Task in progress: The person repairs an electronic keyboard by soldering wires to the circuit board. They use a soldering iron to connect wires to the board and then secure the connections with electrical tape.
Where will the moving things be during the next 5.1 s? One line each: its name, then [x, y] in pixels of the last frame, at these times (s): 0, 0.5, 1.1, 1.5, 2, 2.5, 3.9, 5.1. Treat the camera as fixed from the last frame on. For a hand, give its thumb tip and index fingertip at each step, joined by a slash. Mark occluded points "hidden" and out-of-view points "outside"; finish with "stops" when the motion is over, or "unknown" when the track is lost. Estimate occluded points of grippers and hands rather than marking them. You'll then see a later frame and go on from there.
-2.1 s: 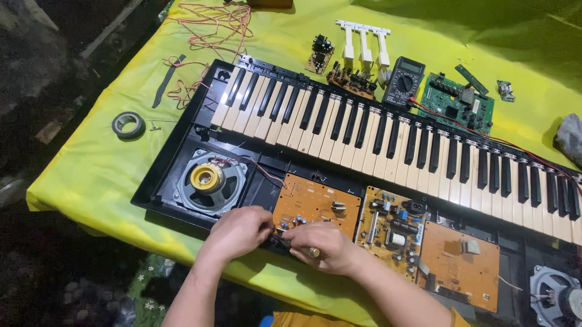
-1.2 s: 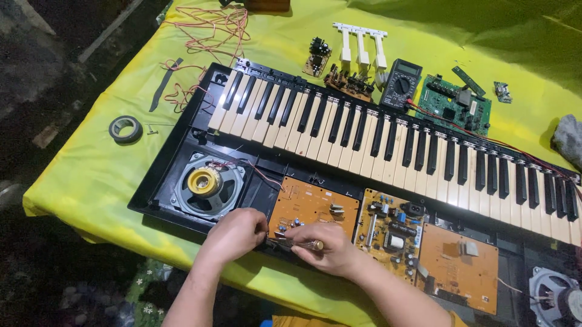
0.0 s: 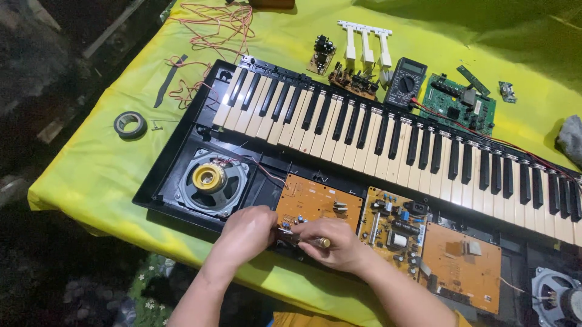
left hand: [268, 232]/[267, 231] [265, 237]/[268, 233] [264, 222]/[267, 222] [263, 222]/[266, 223] [258, 222]/[261, 218] [260, 219]/[263, 216] [266, 233]/[266, 230] [268, 231]/[269, 229]
right hand: [301, 245]/[304, 239] [301, 242]/[304, 234] [301, 243]/[298, 232] [300, 244]/[299, 234] [300, 246]/[302, 241] [297, 247]/[300, 243] [302, 251]/[304, 247] [296, 249]/[293, 245]

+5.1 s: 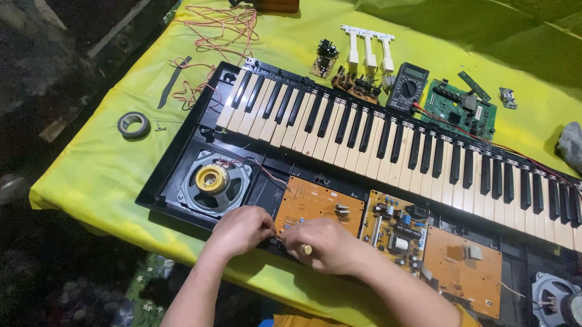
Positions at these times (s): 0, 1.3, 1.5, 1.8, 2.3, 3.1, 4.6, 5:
clear screwdriver with gold cap: [300, 247] [288, 240] stops
right hand: [294, 251]/[292, 247] [283, 244]/[282, 238] [282, 244]/[282, 236] [281, 244]/[282, 237] [280, 242]/[283, 236] [291, 247]/[281, 237] [279, 243]/[280, 236] [282, 242]/[281, 236]

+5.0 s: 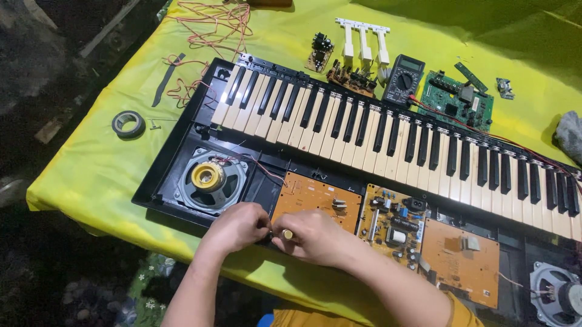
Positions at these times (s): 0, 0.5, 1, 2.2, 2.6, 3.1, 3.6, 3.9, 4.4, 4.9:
clear screwdriver with gold cap: [286, 234] [289, 235] [288, 234] [282, 228] [278, 225] [278, 222] [277, 223] [275, 222] [276, 227] [278, 228]
right hand: [279, 239]/[278, 233] [281, 238]/[280, 233] [281, 238]/[279, 230] [284, 231]/[280, 227] [278, 230]/[279, 224] [277, 230]/[273, 221] [273, 229]/[272, 217] [275, 227]/[268, 216] [275, 235]/[270, 223] [271, 228]/[259, 217]

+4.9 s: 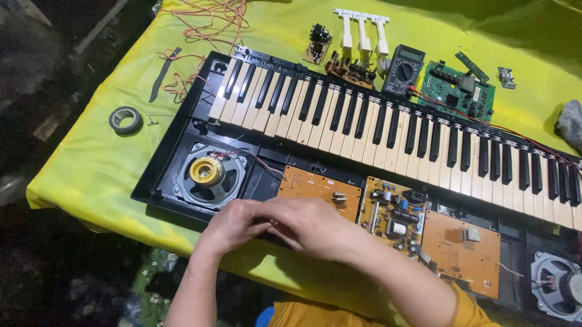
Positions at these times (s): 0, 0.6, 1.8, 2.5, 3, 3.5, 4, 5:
clear screwdriver with gold cap: [277, 223] [279, 225] hidden hidden hidden hidden [268, 222] [283, 207]
left hand: [270, 229]/[271, 226] [269, 231]/[268, 226] [276, 230]/[268, 216] [271, 233]/[268, 214] [269, 234]/[268, 221] [270, 231]/[269, 215] [268, 227]/[266, 216] [235, 216]/[233, 205]
right hand: [270, 223]/[258, 213] [265, 237]/[267, 219] [264, 229]/[265, 214] [268, 232]/[278, 222] [276, 233]/[269, 224] [266, 234]/[266, 216] [269, 230]/[271, 220] [275, 210]/[272, 202]

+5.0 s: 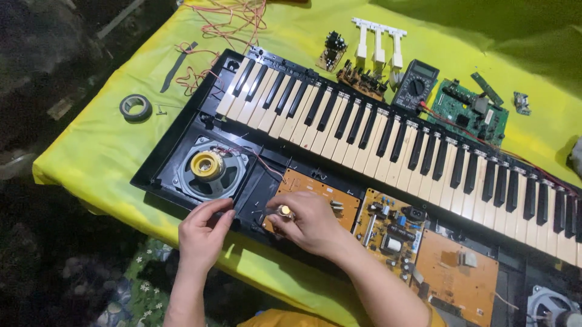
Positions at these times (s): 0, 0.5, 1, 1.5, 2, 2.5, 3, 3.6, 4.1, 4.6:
clear screwdriver with gold cap: [280, 212] [307, 191] [303, 188] [306, 187] [305, 186] [304, 187] [298, 187] [287, 174] [290, 176] hidden
left hand: [233, 214]/[232, 203] [263, 195]/[267, 184] [263, 191]/[267, 183] [264, 192]/[267, 184] [268, 193]/[273, 185] [276, 196]/[281, 192] [278, 194]/[282, 192] [277, 195]/[280, 195] [289, 185]/[292, 183] [283, 193]/[296, 179]
right hand: [272, 214]/[270, 205] [308, 194]/[308, 181] [304, 190]/[304, 179] [304, 188]/[307, 178] [304, 187]/[306, 176] [303, 190]/[305, 179] [293, 189]/[293, 180] [285, 181]/[290, 174] [285, 182]/[296, 177] [289, 178]/[299, 181]

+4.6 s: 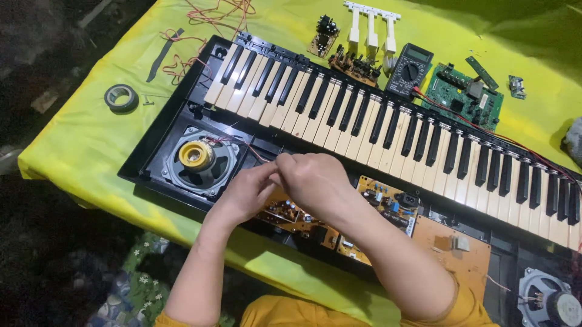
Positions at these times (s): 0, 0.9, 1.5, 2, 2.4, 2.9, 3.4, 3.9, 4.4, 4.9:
clear screwdriver with gold cap: hidden hidden [280, 167] hidden hidden hidden [287, 174] [358, 217] [375, 236] [378, 238]
left hand: [273, 185]/[285, 170] [283, 185]/[288, 160] [289, 182]/[291, 160] [284, 180]/[290, 159] [287, 182]/[293, 169] [287, 181]/[296, 168] [257, 189]/[263, 167] [244, 193]/[247, 195] [251, 188]/[250, 189] [282, 158]/[282, 162]
right hand: [277, 168]/[287, 171] [285, 172]/[287, 169] [282, 173]/[292, 163] [290, 169]/[294, 168] [287, 171]/[295, 172] [285, 170]/[289, 163] [293, 170]/[296, 165] [375, 225]/[376, 215] [394, 248]/[398, 235] [397, 250]/[402, 236]

